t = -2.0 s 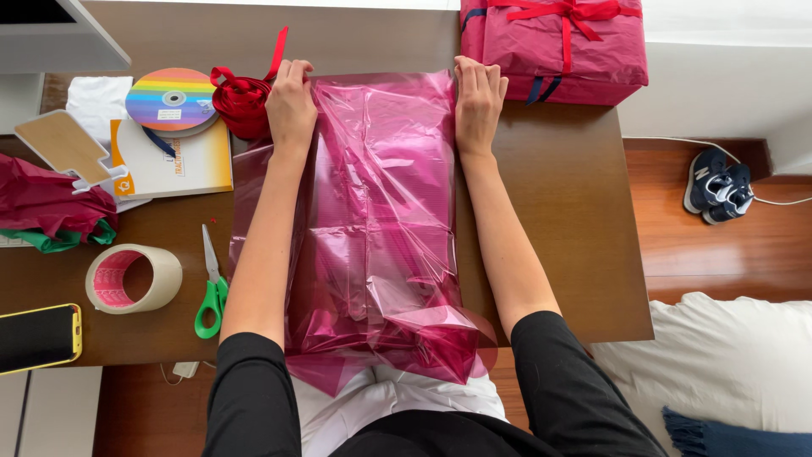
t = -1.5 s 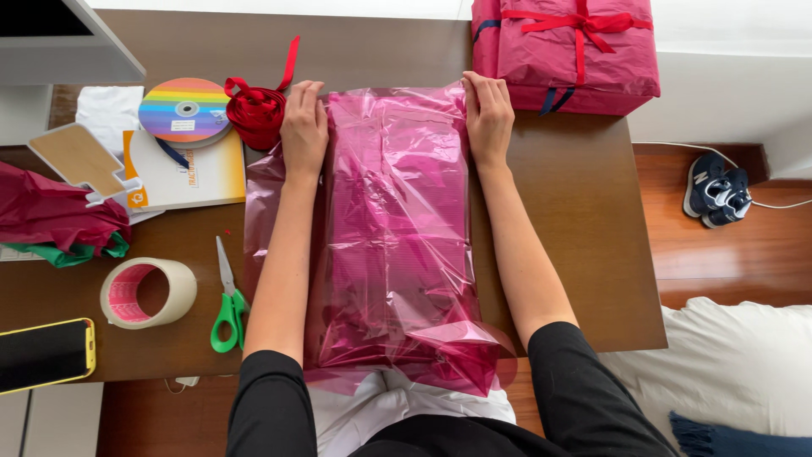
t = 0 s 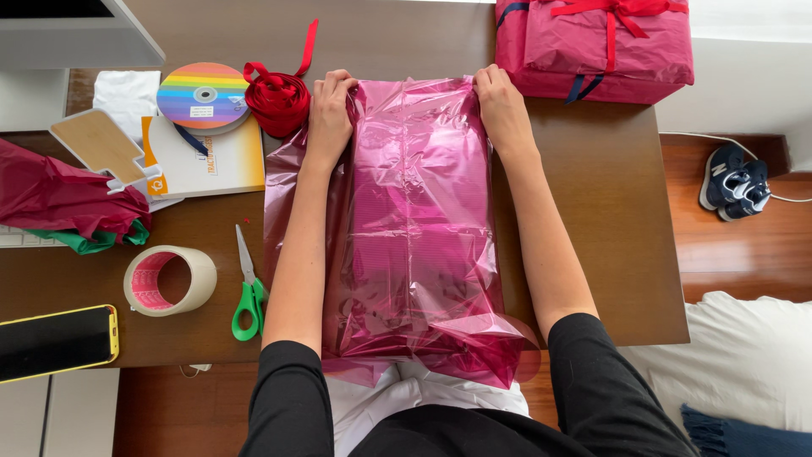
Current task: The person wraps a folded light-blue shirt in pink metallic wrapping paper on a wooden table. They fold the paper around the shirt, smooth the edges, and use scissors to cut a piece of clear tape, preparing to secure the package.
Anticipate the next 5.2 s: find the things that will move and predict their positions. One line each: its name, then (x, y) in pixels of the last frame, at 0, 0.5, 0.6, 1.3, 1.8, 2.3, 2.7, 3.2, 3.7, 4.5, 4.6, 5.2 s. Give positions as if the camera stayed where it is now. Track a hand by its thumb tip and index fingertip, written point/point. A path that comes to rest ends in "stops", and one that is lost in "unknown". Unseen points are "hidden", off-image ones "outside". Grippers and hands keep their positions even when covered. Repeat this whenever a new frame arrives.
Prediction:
pink wrapping paper with folded shirt inside: (410, 228) (412, 229) (412, 227) (412, 223) (409, 216) (409, 216) (408, 216) (405, 216) (407, 224) (397, 259) (398, 274) (396, 316)
left hand: (342, 103)/(354, 83) (365, 78)/(367, 69) (368, 78)/(371, 68) (366, 82)/(363, 75) (364, 68)/(360, 69) (350, 70)/(341, 58) (338, 71)/(340, 63) (334, 76)/(342, 70) (347, 87)/(353, 80) (405, 252)/(394, 220) (406, 264)/(394, 231) (415, 402)/(420, 386)
right hand: (477, 86)/(478, 83) (486, 90)/(473, 69) (485, 87)/(472, 66) (490, 84)/(471, 63) (488, 82)/(469, 70) (493, 88)/(473, 63) (487, 86)/(475, 66) (488, 85)/(480, 70) (451, 140)/(448, 106) (467, 321)/(458, 288) (505, 338)/(499, 311) (501, 407)/(499, 404)

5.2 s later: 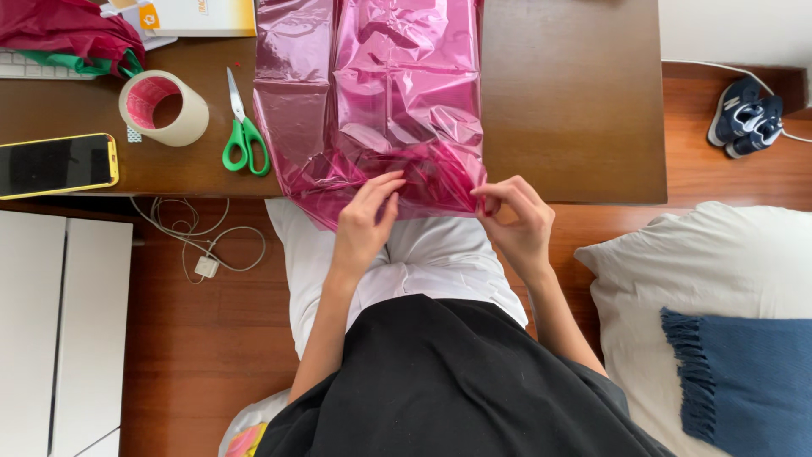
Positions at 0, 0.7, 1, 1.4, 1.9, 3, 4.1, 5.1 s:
pink wrapping paper with folded shirt inside: (378, 95) (380, 107) (384, 109) (381, 105) (391, 86) (494, 116) (464, 77) (446, 85)
left hand: (395, 194)/(400, 176) (433, 218)/(440, 198) (392, 234)/(397, 224) (398, 239)/(409, 223) (378, 94)/(370, 64) (334, 174)/(336, 192) (310, 36)/(317, 8) (336, 176)/(296, 130)
right hand: (478, 205)/(475, 190) (483, 205)/(486, 187) (482, 219)/(477, 211) (493, 209)/(504, 153) (450, 39)/(453, 46) (569, 100)/(604, 101) (581, 81)/(606, 68) (501, 128)/(511, 113)

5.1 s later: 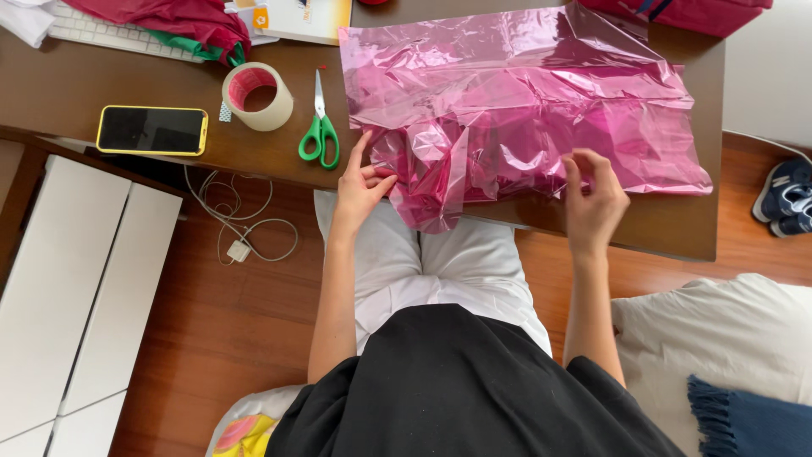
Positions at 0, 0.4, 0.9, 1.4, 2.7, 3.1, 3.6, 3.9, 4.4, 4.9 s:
left hand: (396, 178)/(369, 130) (379, 169)/(372, 149) (396, 209)/(404, 198) (399, 213)/(401, 203) (403, 167)/(411, 156) (393, 165)/(400, 150) (401, 164)/(408, 151) (411, 188)/(414, 167) (418, 175)/(422, 150) (413, 155)/(416, 138)
right hand: (566, 163)/(577, 151) (535, 161)/(562, 131) stops

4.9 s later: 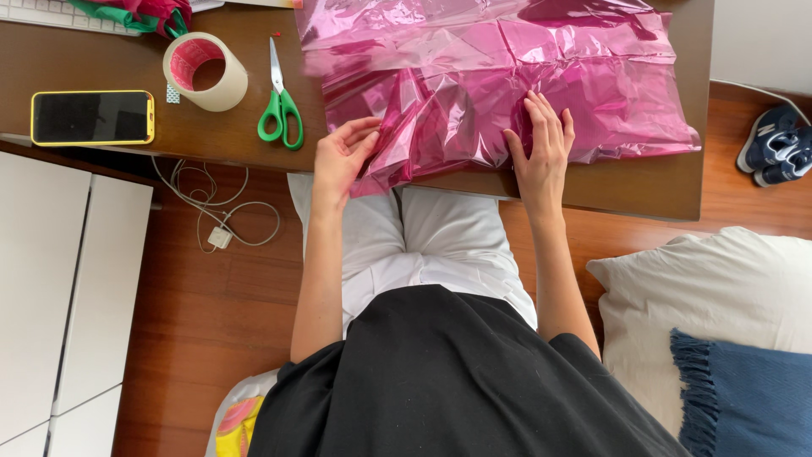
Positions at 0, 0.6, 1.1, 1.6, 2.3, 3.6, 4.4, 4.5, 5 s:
left hand: (377, 135)/(378, 116) (342, 134)/(343, 128) (355, 134)/(339, 104) (337, 141)/(327, 120) (346, 192)/(326, 129) (332, 177)/(323, 169) (314, 151)/(327, 142) (318, 126)/(335, 116) (340, 121)/(348, 95)

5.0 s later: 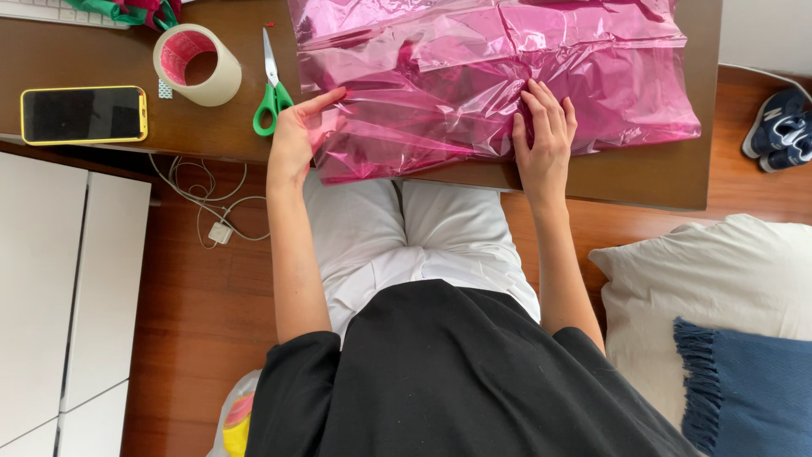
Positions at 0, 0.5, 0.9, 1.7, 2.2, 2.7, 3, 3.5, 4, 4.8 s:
pink wrapping paper with folded shirt inside: (497, 71) (493, 73) (494, 71) (492, 75) (496, 72) (493, 72) (479, 76) (492, 82) (490, 77) (495, 73)
left hand: (335, 115)/(342, 88) (322, 169)/(327, 119) (324, 168)/(334, 146) (335, 154)/(330, 130) (341, 117)/(333, 89) (321, 84)/(303, 48) (322, 76)/(313, 44) (317, 40)/(322, 25) outside (323, 16)/outside
right hand: (518, 114)/(525, 92) (510, 118)/(532, 85) (511, 117)/(534, 85) (515, 120)/(532, 80) (507, 123)/(534, 78) (532, 109)/(541, 87) (653, 77)/(675, 67) (692, 97)/(696, 93) (683, 54)/(709, 25) (676, 47)/(686, 18)

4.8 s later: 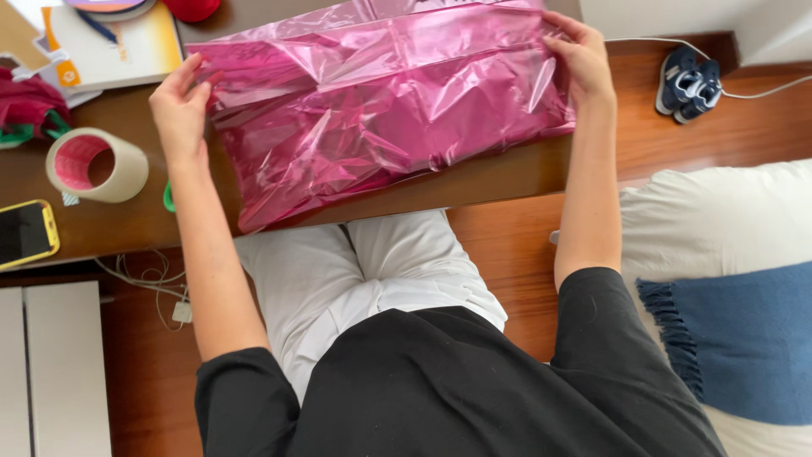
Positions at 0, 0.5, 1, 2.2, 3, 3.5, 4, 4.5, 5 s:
pink wrapping paper with folded shirt inside: (391, 99) (376, 95) (385, 95) (372, 98) (386, 101) (386, 91) (385, 111) (378, 115) (377, 110)
left hand: (208, 85)/(197, 54) (180, 135)/(170, 119) (257, 160)/(262, 143) (249, 198)/(212, 165) (294, 161)/(306, 150) (317, 102)/(343, 114) (327, 113)/(344, 123) (323, 125)/(333, 129) (306, 134)/(309, 132)
right hand: (547, 38)/(547, 11) (554, 37)/(556, 28) (416, 109)/(422, 71) (320, 167)/(306, 128) (317, 203)/(287, 187) (345, 178)/(317, 159) (483, 93)/(497, 63) (495, 88)/(507, 65) (488, 91)/(500, 70)

